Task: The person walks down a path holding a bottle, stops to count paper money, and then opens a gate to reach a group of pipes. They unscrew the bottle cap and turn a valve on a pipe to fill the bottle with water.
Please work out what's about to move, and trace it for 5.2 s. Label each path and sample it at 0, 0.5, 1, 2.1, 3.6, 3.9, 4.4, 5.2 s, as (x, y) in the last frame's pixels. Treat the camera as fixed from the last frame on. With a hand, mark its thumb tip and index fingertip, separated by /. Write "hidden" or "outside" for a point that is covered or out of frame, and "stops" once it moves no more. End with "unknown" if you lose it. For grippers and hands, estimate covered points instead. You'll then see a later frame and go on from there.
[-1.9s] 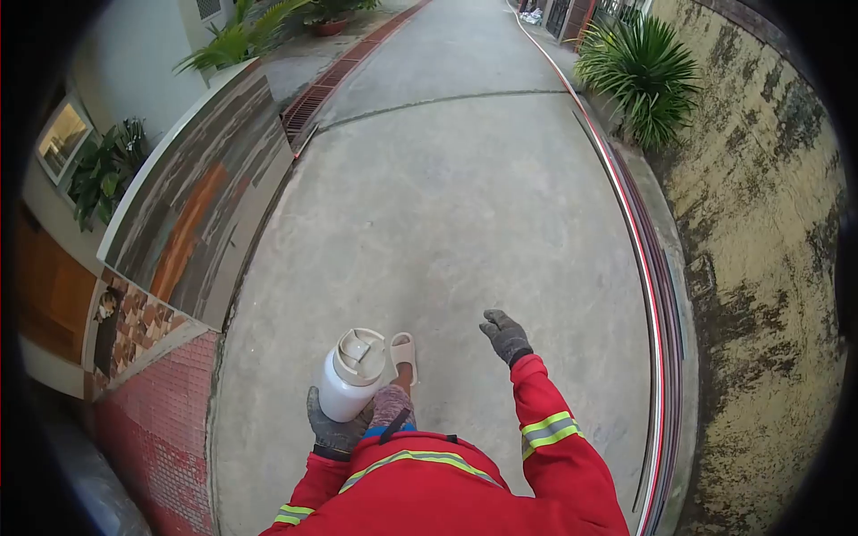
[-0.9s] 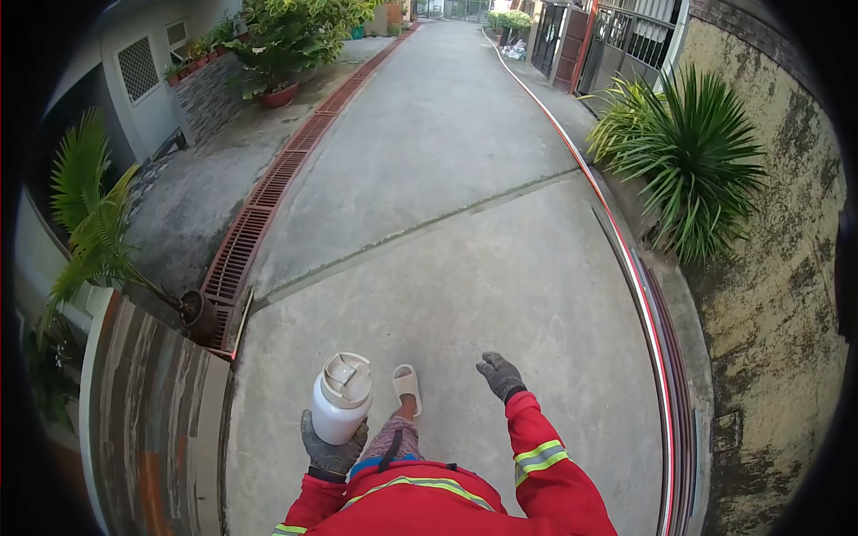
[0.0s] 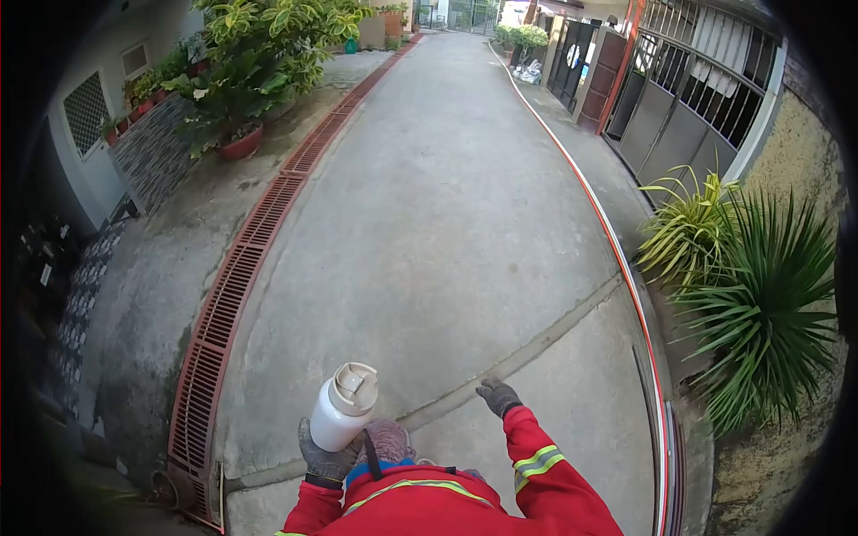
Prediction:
white bottle with beige cap: (343, 407) (379, 178) (399, 103) (410, 57) (424, 40) (425, 38) (426, 36) (429, 31)
left hand: (303, 419)/(337, 407) (352, 178)/(373, 179) (390, 101)/(398, 104) (405, 56)/(408, 58) (419, 38)/(422, 40) (421, 37)/(424, 38) (422, 35)/(424, 36) (425, 30)/(428, 31)
right hand: (478, 393)/(484, 387) (478, 323)/(485, 332) (458, 163)/(462, 168) (443, 78)/(445, 82) (446, 60)/(448, 62) (447, 63)/(447, 64) (440, 38)/(441, 39) (442, 39)/(444, 41)

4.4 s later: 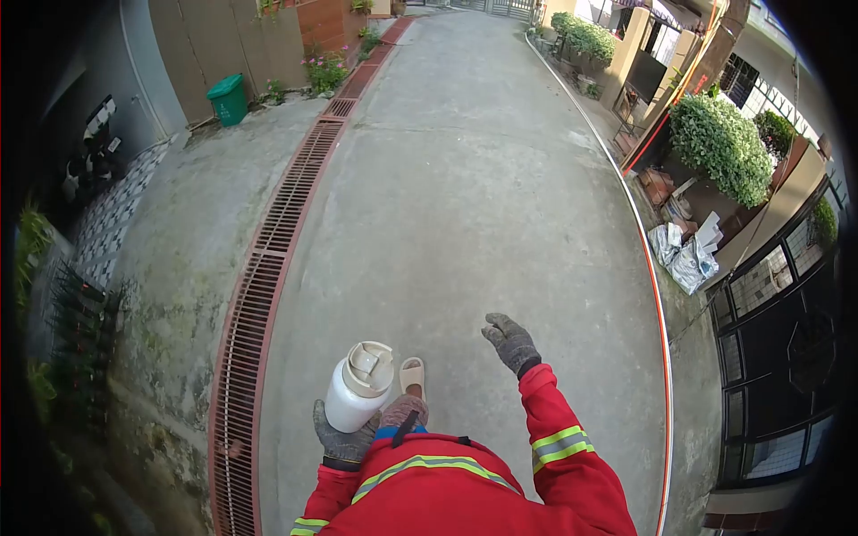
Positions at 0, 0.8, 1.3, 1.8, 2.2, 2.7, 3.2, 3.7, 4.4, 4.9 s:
white bottle with beige cap: (359, 387) (400, 95) (430, 52) (447, 27) (447, 18) (454, 13) (452, 8) (460, 4) outside (473, 4)
left hand: (312, 396)/(343, 380) (381, 93)/(395, 96) (413, 47)/(423, 51) (432, 31)/(439, 34) (435, 23)/(440, 25) (444, 15)/(448, 18) (443, 10)/(446, 12) (453, 5)/(454, 7) (458, 1)/(459, 3) outside
right hand: (487, 334)/(491, 322) (473, 136)/(477, 142) (449, 39)/(452, 37) (454, 20)/(456, 20) (453, 13)/(454, 11) (458, 9)/(462, 8) (455, 3)/(457, 3) (463, 2)/(466, 2) outside (474, 4)/(477, 3)

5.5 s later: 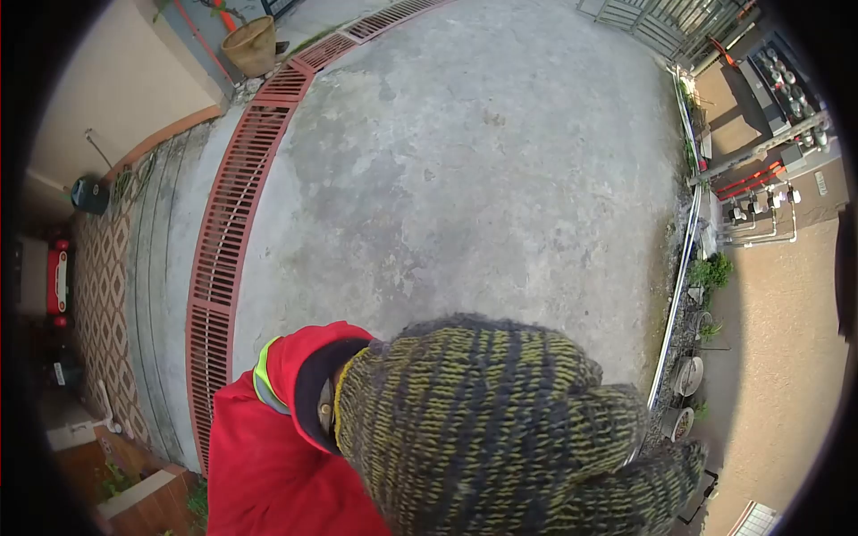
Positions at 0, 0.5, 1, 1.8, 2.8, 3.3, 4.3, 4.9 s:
white bottle with beige cap: (548, 393) (569, 219) (558, 56) outside outside outside outside outside
left hand: (528, 341)/(579, 336) (430, 103)/(423, 103) (431, 39)/(428, 42) outside outside outside outside outside
right hand: (538, 426)/(563, 421) (571, 196)/(589, 198) (563, 42)/(578, 43) outside outside outside outside outside

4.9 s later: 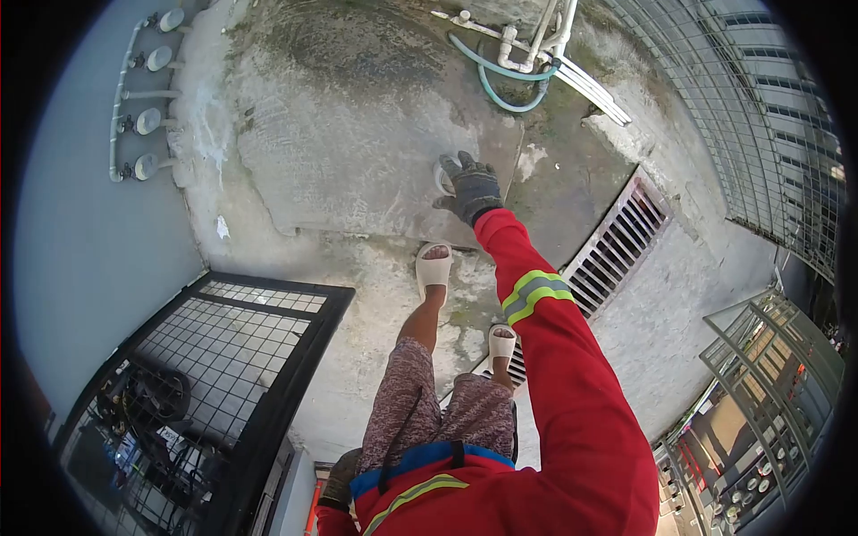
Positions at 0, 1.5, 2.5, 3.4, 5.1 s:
white bottle with beige cap: (446, 176) (473, 190) (473, 190) hidden hidden
left hand: (364, 459)/(364, 449) (743, 465)/(738, 463) (824, 355)/(822, 355) unknown
right hand: (442, 192)/(451, 153) (733, 475)/(743, 459) (817, 391)/(823, 373) unknown

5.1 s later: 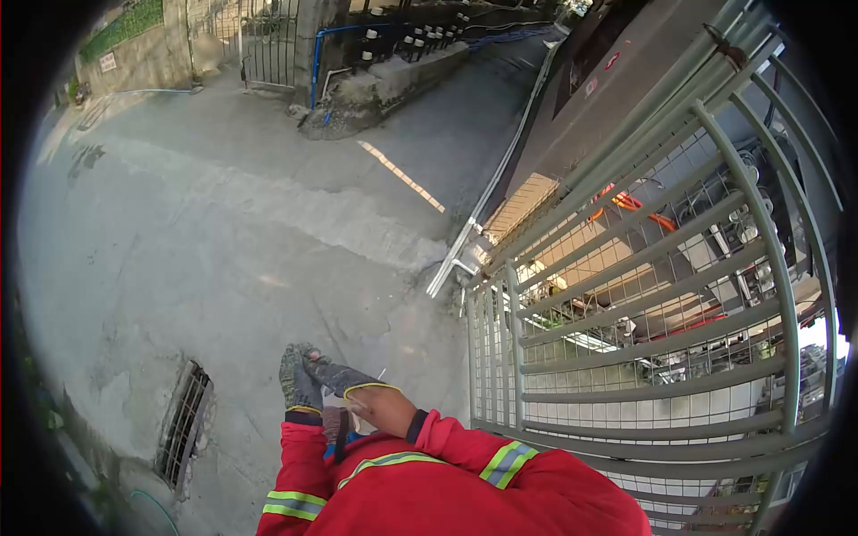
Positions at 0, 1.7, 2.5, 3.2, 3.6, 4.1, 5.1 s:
left hand: (291, 350)/(305, 350) (421, 80)/(418, 83) (465, 59)/(464, 61) (481, 64)/(480, 67) (483, 70)/(483, 73) stops
right hand: (356, 411)/(351, 397) (441, 79)/(439, 83) (488, 51)/(486, 54) (502, 60)/(501, 63) (507, 64)/(504, 66) (502, 75)/(501, 78) (500, 76)/(497, 79)

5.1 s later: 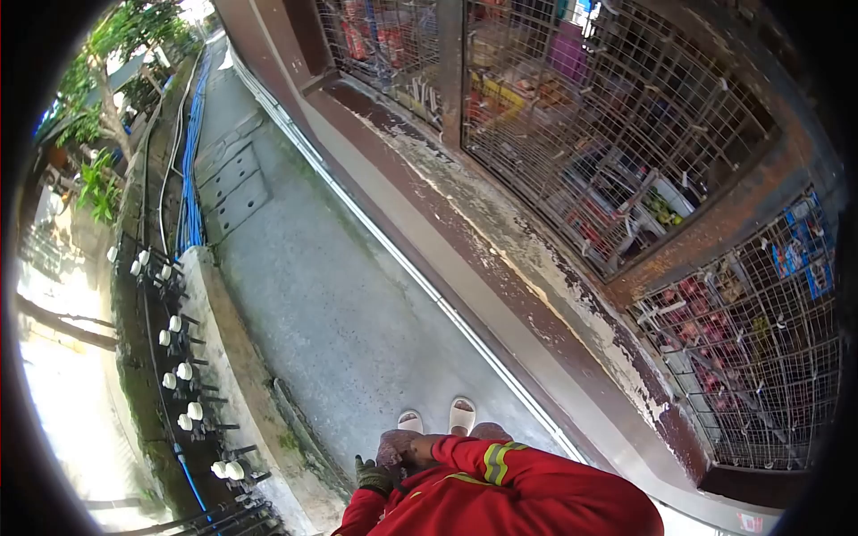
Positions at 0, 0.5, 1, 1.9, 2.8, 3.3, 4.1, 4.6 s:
purple paper banknotes: hidden hidden hidden hidden (267, 462) (279, 427) (284, 429) (279, 423)
left hand: (393, 482)/(387, 470) (390, 476)/(389, 472) (395, 460)/(389, 457) (387, 473)/(384, 465) (263, 464)/(259, 449) (296, 437)/(285, 425) (261, 441)/(272, 413) (273, 424)/(283, 408)
right hand: (411, 459)/(413, 459) (414, 467)/(410, 466) (409, 470)/(409, 469) (421, 442)/(421, 439) (385, 423)/(389, 423) (297, 427)/(302, 412) (307, 422)/(315, 422) (305, 426)/(299, 423)

